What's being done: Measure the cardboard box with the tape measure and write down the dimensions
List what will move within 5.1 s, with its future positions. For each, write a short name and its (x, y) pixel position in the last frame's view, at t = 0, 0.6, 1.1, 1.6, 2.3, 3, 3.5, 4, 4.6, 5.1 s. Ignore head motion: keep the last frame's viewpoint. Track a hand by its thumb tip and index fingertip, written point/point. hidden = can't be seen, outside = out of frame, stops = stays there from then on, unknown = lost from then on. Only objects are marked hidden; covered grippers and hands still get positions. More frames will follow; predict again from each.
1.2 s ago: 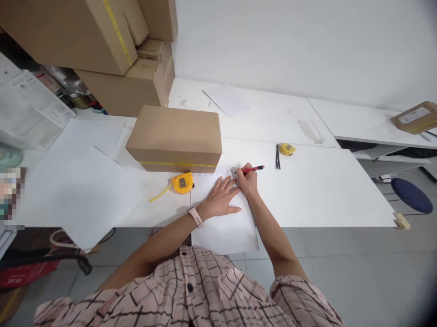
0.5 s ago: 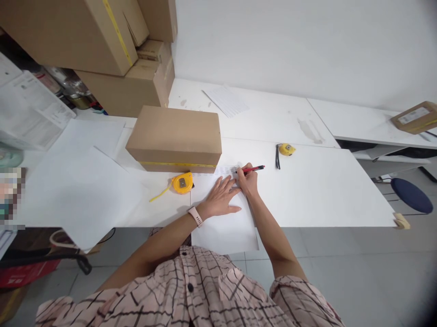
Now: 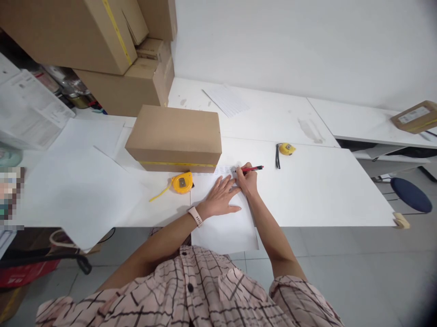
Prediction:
yellow tape measure with yellow strap: (182, 183) (182, 183) (182, 183) (182, 183) (182, 183) (187, 181) (188, 200) (102, 117) (113, 120) (112, 120)
red and black pen: (249, 169) (249, 170) (250, 169) (250, 169) (257, 170) (233, 203) stops
left hand: (240, 209)/(240, 189) (240, 209)/(240, 189) (240, 209)/(240, 189) (240, 209)/(241, 190) (240, 209)/(241, 189) (191, 193)/(189, 178) (188, 207)/(188, 187) (94, 110)/(94, 107) (105, 107)/(101, 107) (105, 108)/(107, 111)
right hand: (238, 168)/(242, 173) (238, 168)/(242, 174) (239, 168)/(242, 174) (239, 168)/(242, 173) (245, 166)/(247, 171) (236, 195)/(227, 186) (203, 189)/(198, 190) (233, 118)/(239, 122) (209, 126)/(214, 130) (210, 127)/(213, 136)

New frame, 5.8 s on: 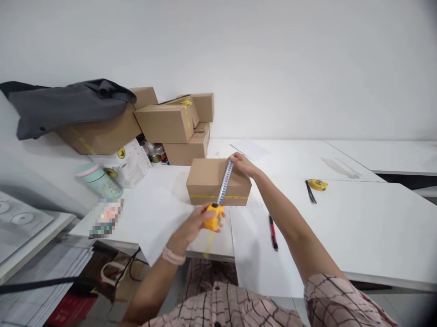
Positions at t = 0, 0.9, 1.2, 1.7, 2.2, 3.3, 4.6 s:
brown cardboard box with yellow tape: (218, 182) (218, 182) (218, 182) (226, 176) (224, 166) (224, 167) (222, 174)
yellow tape measure with yellow strap: (214, 217) (225, 201) (188, 201) (195, 179) (232, 204) (232, 212) (239, 228)
left hand: (215, 208)/(219, 204) (223, 188)/(228, 193) (192, 197)/(188, 191) (196, 175)/(195, 173) (237, 200)/(233, 194) (235, 206)/(233, 198) (246, 238)/(240, 208)
right hand: (232, 156)/(232, 160) (221, 156)/(222, 160) (247, 151)/(242, 156) (240, 160)/(241, 160) (237, 143)/(237, 152) (231, 144)/(236, 154) (259, 209)/(263, 216)

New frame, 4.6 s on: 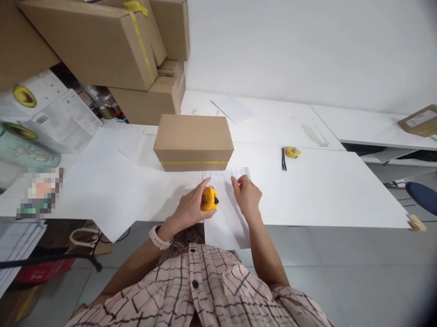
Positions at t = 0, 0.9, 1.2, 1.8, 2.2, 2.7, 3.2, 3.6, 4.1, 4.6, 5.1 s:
yellow tape measure with yellow strap: (209, 199) (194, 183) stops
left hand: (214, 210)/(211, 179) (251, 203)/(251, 188) (255, 201)/(254, 182) stops
right hand: (232, 180)/(235, 186) (258, 167)/(257, 168) (251, 167)/(251, 169) (251, 167)/(254, 172) stops

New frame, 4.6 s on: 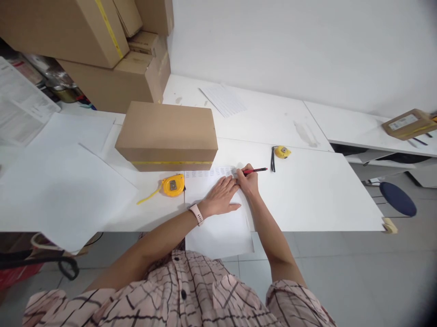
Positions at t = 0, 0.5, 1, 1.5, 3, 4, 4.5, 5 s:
yellow tape measure with yellow strap: (173, 185) (173, 185) (173, 185) (173, 185) (91, 114) (104, 115) (132, 155) (170, 160)
red and black pen: (251, 171) (252, 170) (251, 171) (244, 186) (211, 191) stops
left hand: (240, 205)/(239, 187) (240, 205)/(239, 186) (240, 205)/(239, 187) (227, 200)/(229, 193) (68, 106)/(76, 105) (87, 105)/(95, 110) (104, 165)/(113, 149) (143, 161)/(161, 163)
right hand: (238, 169)/(243, 174) (239, 170)/(243, 174) (239, 170)/(243, 174) (242, 179)/(237, 173) (220, 113)/(225, 116) (208, 129)/(210, 134) (206, 108)/(205, 115) (170, 98)/(173, 107)

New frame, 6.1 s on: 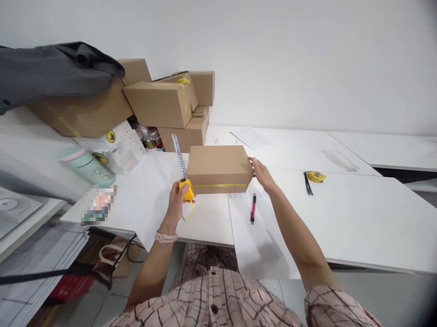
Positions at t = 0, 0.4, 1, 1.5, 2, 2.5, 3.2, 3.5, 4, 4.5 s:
brown cardboard box with yellow tape: (219, 168) (230, 162) (224, 151) (223, 151) (222, 153) (223, 154) (222, 161) (221, 170) (224, 166) (224, 166)
yellow tape measure with yellow strap: (186, 190) (196, 163) (220, 185) (213, 188) (215, 194) (223, 200) (203, 210) (216, 229) (230, 246) (226, 219)
left hand: (190, 183)/(185, 182) (201, 156)/(196, 157) (224, 181)/(223, 178) (215, 184)/(217, 182) (217, 189)/(219, 186) (228, 199)/(226, 190) (202, 214)/(207, 195) (217, 235)/(220, 212) (235, 268)/(235, 237) (231, 230)/(224, 201)
right hand: (254, 156)/(249, 157) (250, 141)/(251, 146) (242, 130)/(244, 137) (237, 131)/(239, 137) (230, 129)/(237, 141) (227, 131)/(237, 142) (232, 134)/(237, 143) (233, 164)/(236, 166) (281, 167)/(265, 170) (249, 204)/(248, 203)

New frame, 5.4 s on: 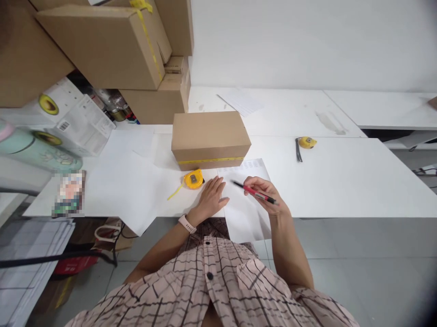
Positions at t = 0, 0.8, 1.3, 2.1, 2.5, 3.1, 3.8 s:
red and black pen: (254, 192) (234, 207) (251, 191) (267, 169) (280, 166) (237, 166) (271, 178)
left hand: (228, 199)/(229, 186) (228, 176)/(228, 175) (250, 173)/(250, 177) (259, 143)/(265, 149) (254, 159)/(259, 160) (232, 199)/(226, 183) (227, 205)/(229, 193)
right hand: (251, 191)/(245, 186) (233, 169)/(228, 167) (266, 146)/(259, 142) (289, 137)/(280, 145) (261, 178)/(265, 188) (225, 166)/(226, 167) (268, 174)/(267, 170)

